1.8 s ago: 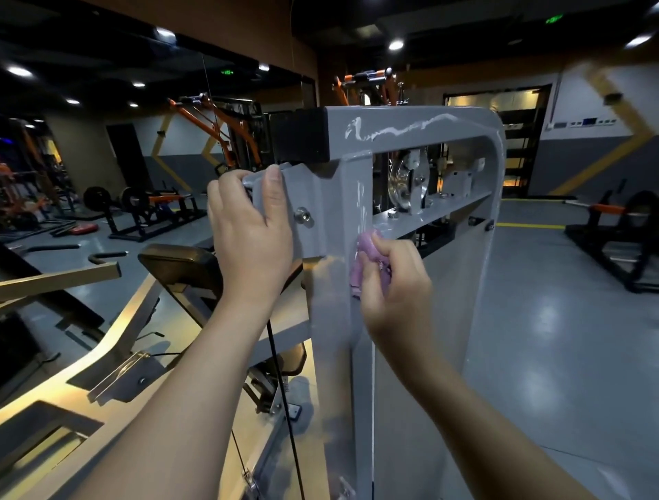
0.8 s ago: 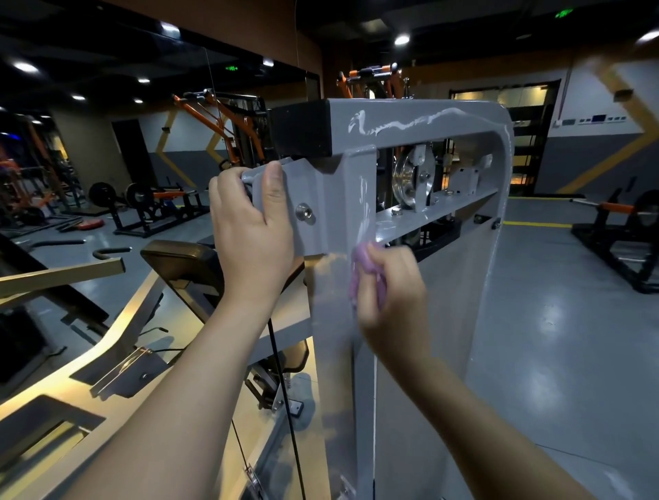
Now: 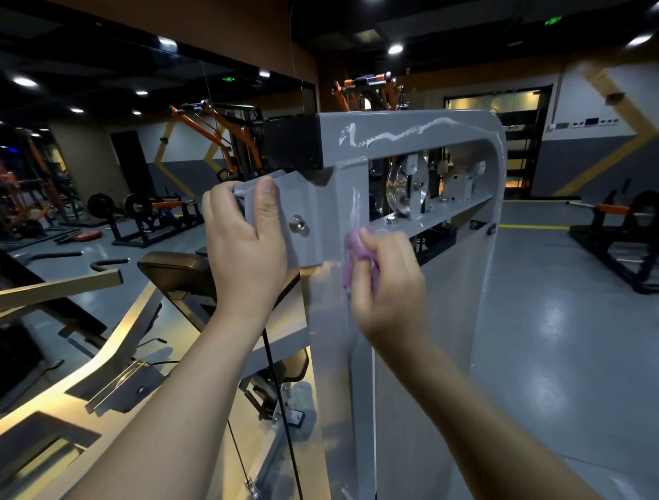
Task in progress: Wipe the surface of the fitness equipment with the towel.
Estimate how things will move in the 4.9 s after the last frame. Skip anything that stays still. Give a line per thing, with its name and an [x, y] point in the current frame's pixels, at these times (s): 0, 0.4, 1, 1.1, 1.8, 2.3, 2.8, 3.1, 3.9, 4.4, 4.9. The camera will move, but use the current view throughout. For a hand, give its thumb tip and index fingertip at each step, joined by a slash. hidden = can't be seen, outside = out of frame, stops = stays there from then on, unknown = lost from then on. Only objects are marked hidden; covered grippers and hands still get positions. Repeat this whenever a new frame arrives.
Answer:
small purple towel: [360, 256] [360, 238] [356, 231] [358, 238] [362, 192] [358, 189] [354, 224] [353, 226] [341, 193] [342, 190] [336, 249]
right hand: [372, 254]/[359, 261] [373, 236]/[359, 242] [367, 227]/[353, 235] [369, 231]/[357, 240] [372, 197]/[365, 194] [364, 193]/[356, 187] [365, 225]/[354, 228] [372, 228]/[357, 236] [358, 207]/[341, 186] [356, 200]/[342, 173] [342, 242]/[340, 236]

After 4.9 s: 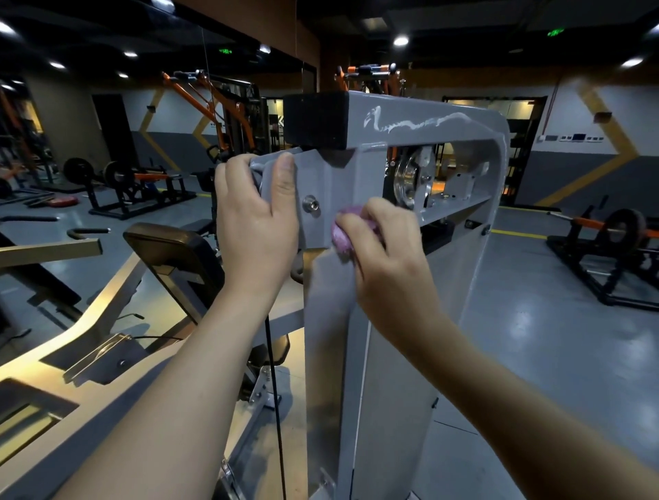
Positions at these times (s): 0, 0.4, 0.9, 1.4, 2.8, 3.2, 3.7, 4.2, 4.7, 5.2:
small purple towel: [348, 232] [348, 255] [354, 357] [347, 312] [352, 402] [348, 442] [376, 257] [380, 195] [375, 197] [428, 228]
left hand: [280, 159]/[266, 171] [280, 156]/[268, 163] [280, 245]/[253, 230] [280, 235]/[259, 227] [339, 361]/[334, 372] [340, 373]/[331, 385] [317, 344]/[311, 356] [320, 325]/[317, 323] [362, 276]/[369, 265] [353, 200]/[362, 184]
right hand: [356, 226]/[352, 220] [345, 257]/[344, 248] [345, 365]/[336, 350] [345, 313]/[343, 306] [355, 398]/[346, 400] [353, 448]/[336, 440] [400, 259]/[385, 235] [398, 203]/[383, 174] [398, 210]/[375, 182] [439, 228]/[422, 210]

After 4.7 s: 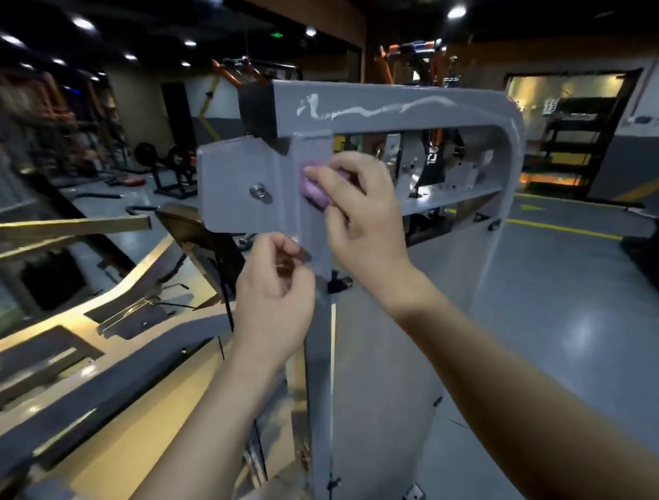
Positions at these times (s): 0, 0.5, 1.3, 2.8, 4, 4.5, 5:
small purple towel: [319, 186] [373, 220] [337, 119] [303, 113] [316, 117] [338, 113] [308, 114]
left hand: [298, 263]/[301, 253] [283, 188]/[288, 173] [250, 71]/[239, 93] [249, 75]/[239, 96] [247, 78]/[239, 101] stops
right hand: [344, 200]/[318, 171] [386, 220]/[366, 201] [357, 128]/[339, 81] [314, 107]/[314, 105] [310, 117]/[319, 90] [326, 115]/[326, 104] [305, 122]/[303, 108]

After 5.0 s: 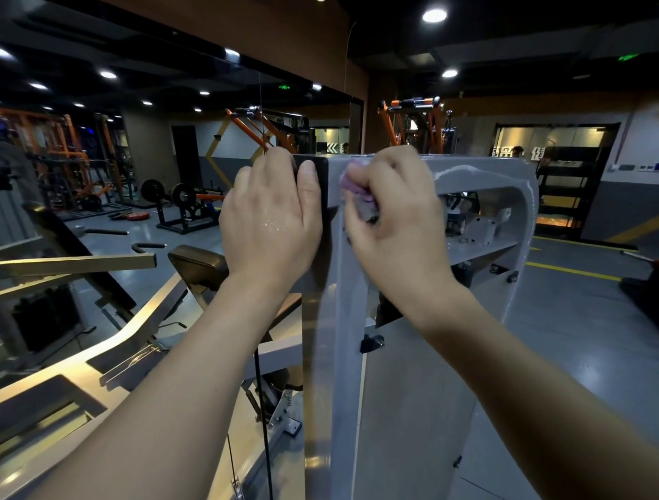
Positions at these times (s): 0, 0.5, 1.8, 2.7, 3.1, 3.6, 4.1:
small purple towel: [357, 188] [393, 177] [411, 195] [419, 196] [435, 185] [391, 186] [369, 181]
left hand: [302, 160]/[289, 176] [302, 161]/[291, 177] [303, 162]/[289, 178] [302, 163]/[290, 179] [301, 162]/[289, 176] [302, 164]/[291, 179] [280, 167]/[285, 177]
right hand: [354, 195]/[353, 183] [386, 176]/[387, 166] [401, 190]/[400, 180] [413, 205]/[411, 191] [430, 181]/[429, 170] [385, 196]/[385, 181] [368, 196]/[368, 177]

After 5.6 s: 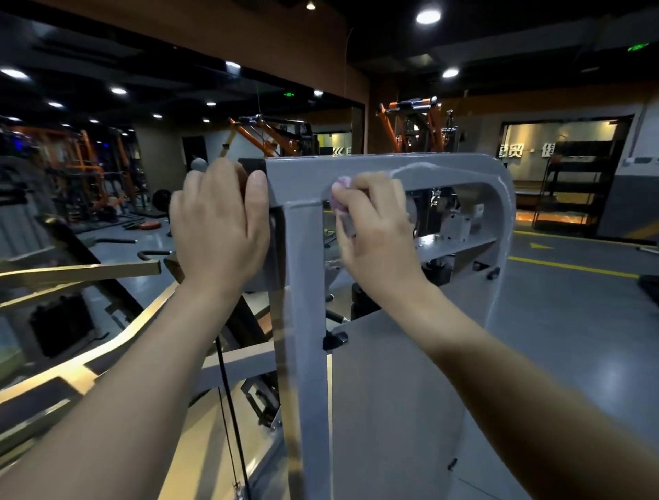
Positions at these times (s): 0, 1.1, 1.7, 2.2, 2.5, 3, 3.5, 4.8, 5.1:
small purple towel: [342, 195] [406, 416] [414, 453] [410, 461] [391, 460] [408, 449] [435, 477] [413, 451] [420, 439]
left hand: [249, 168]/[241, 187] [388, 393]/[394, 397] [396, 420]/[392, 437] [382, 431]/[376, 432] [370, 421]/[368, 419] [414, 456]/[398, 418] [367, 477]/[395, 443] [398, 429]/[380, 439] [403, 407]/[371, 389]
right hand: [348, 215]/[342, 196] [437, 401]/[430, 406] [427, 428]/[430, 444] [437, 409]/[422, 426] [421, 440]/[425, 412] [420, 464]/[424, 478] [473, 425]/[475, 451] [440, 439]/[435, 459] [435, 425]/[434, 433]

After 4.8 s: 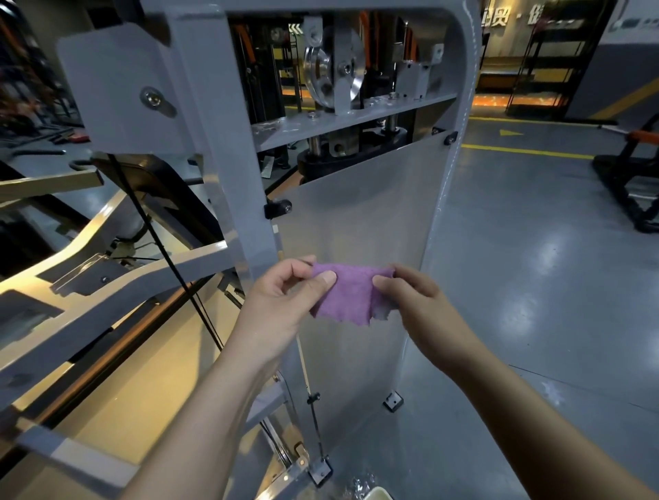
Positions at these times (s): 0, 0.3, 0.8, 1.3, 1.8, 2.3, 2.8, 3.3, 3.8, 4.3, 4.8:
small purple towel: [353, 293] [360, 283] [356, 240] [314, 199] outside outside outside outside [309, 20] [323, 1] [331, 7]
left hand: [337, 275]/[322, 286] [344, 257]/[315, 247] [333, 236]/[339, 224] [299, 191]/[303, 175] [208, 25]/[209, 29] outside outside outside outside outside outside
right hand: [378, 281]/[375, 298] [373, 267]/[375, 278] [361, 226]/[359, 224] [322, 184]/[309, 191] outside outside outside [236, 7]/outside [320, 21]/outside outside outside

